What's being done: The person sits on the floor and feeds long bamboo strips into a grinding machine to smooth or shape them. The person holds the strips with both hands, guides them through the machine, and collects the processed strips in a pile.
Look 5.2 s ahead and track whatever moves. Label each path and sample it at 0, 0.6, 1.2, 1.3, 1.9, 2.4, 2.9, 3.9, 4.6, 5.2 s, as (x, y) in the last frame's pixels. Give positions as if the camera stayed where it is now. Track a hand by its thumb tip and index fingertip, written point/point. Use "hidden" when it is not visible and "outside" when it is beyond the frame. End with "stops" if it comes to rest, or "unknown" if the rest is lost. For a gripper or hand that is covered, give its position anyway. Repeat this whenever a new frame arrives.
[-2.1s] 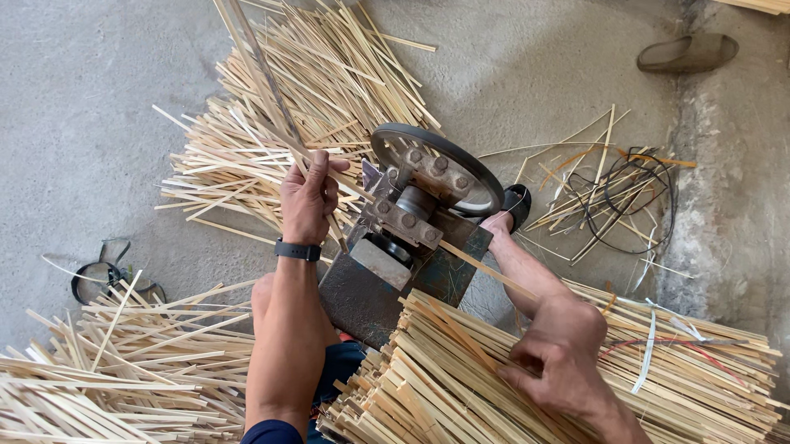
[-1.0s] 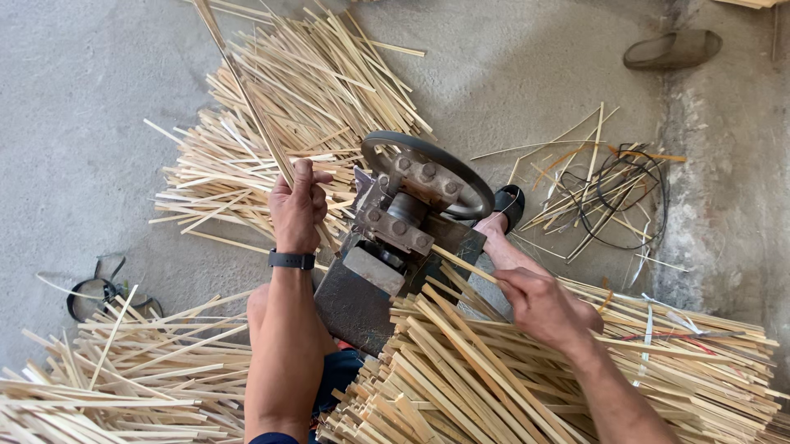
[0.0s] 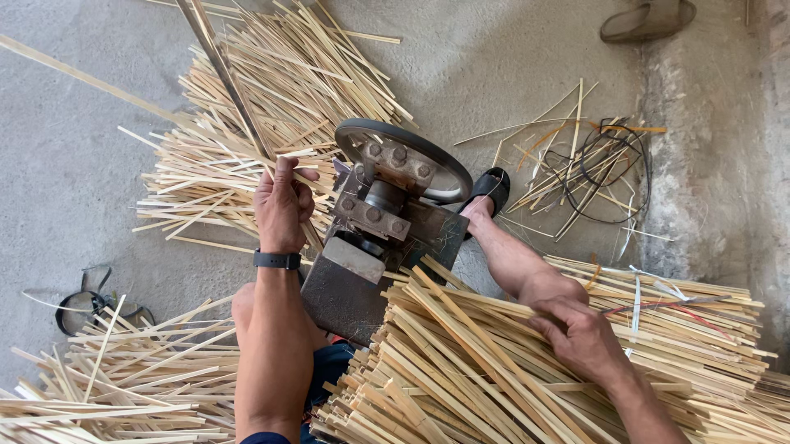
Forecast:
bunch of long bamboo strips: (244, 117) (225, 124) (226, 119) (230, 120) (239, 125) (245, 127) (238, 129) (219, 124) (207, 131) (238, 123)
single bamboo strip: (130, 99) (113, 108) hidden hidden hidden hidden hidden hidden hidden hidden
single bamboo strip: hidden (554, 316) (568, 319) (576, 322) (573, 306) (434, 245) (120, 98) hidden hidden hidden
single bamboo strip: hidden hidden hidden hidden hidden hidden hidden (475, 263) (139, 120) hidden
single bamboo strip: hidden hidden hidden hidden hidden hidden hidden hidden (520, 277) (469, 259)
left hand: (279, 161)/(295, 163) (258, 162)/(276, 162) (261, 164)/(276, 170) (265, 162)/(277, 175) (289, 166)/(291, 170) (291, 164)/(293, 168) (278, 160)/(287, 169) (274, 162)/(284, 164) (249, 161)/(270, 163) (281, 159)/(291, 168)
right hand: (531, 328)/(530, 313) (585, 330)/(588, 321) (645, 356)/(644, 343) (673, 377)/(663, 360) (648, 338)/(648, 334) (526, 332)/(539, 313) (536, 357)/(534, 345) (509, 290)/(503, 274) (551, 299)/(547, 287) (534, 283)/(531, 280)

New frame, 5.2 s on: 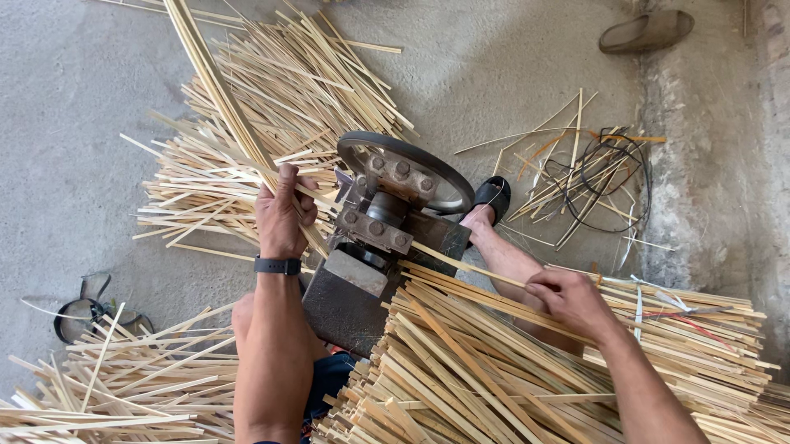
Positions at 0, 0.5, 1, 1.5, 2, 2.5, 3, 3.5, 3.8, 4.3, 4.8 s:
bunch of long bamboo strips: (241, 130) (183, 147) (249, 129) (203, 141) (247, 115) (224, 164) (245, 125) (232, 118) (204, 145) (227, 117) (225, 126)
single bamboo strip: hidden (526, 294) (468, 267) hidden hidden hidden hidden hidden hidden hidden hidden
single bamboo strip: hidden hidden hidden (498, 279) (243, 157) hidden hidden hidden hidden hidden hidden
single bamboo strip: hidden hidden hidden hidden hidden hidden (469, 274) (202, 140) hidden hidden hidden
single bamboo strip: hidden hidden hidden hidden hidden hidden hidden hidden (529, 289) (471, 268) (134, 103)
left hand: (283, 166)/(292, 174) (232, 171)/(251, 179) (292, 168)/(300, 179) (244, 166)/(263, 170) (294, 172)/(298, 180) (250, 167)/(257, 180) (292, 172)/(288, 173) (279, 170)/(281, 179) (251, 168)/(263, 177) (288, 172)/(285, 171) (277, 172)/(282, 176)
right hand: (533, 291)/(530, 287) (566, 314)/(564, 303) (524, 312)/(526, 302) (538, 300)/(532, 291) (528, 318)/(529, 311) (521, 301)/(520, 291) (486, 295)/(484, 282) (530, 319)/(531, 308) (567, 313)/(564, 300) (512, 304)/(512, 286) (549, 350)/(542, 341)

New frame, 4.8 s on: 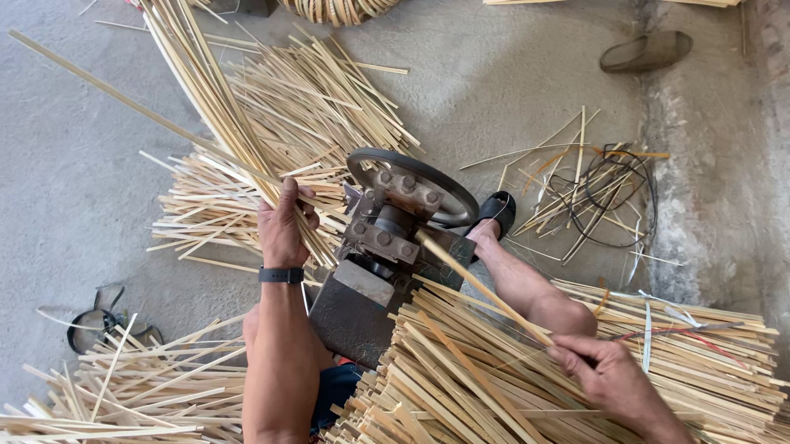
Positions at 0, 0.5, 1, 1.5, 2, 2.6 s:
bunch of long bamboo strips: (235, 136) (221, 136) (235, 137) (241, 136) (254, 169) (277, 138)
single bamboo strip: (506, 308) (474, 282) (133, 118) hidden hidden hidden
single bamboo strip: hidden hidden (519, 290) (451, 278) hidden hidden
single bamboo strip: hidden hidden hidden hidden (518, 293) (486, 278)
left hand: (285, 180)/(289, 185) (288, 186)/(280, 182) (284, 179)/(290, 181) (298, 187)/(291, 184) (280, 182)/(281, 182) (331, 193)/(335, 192)
right hand: (553, 360)/(546, 350) (510, 317)/(513, 292) (568, 319)/(561, 308) (508, 330)/(511, 313) (558, 315)/(552, 308) (518, 295)/(512, 289)

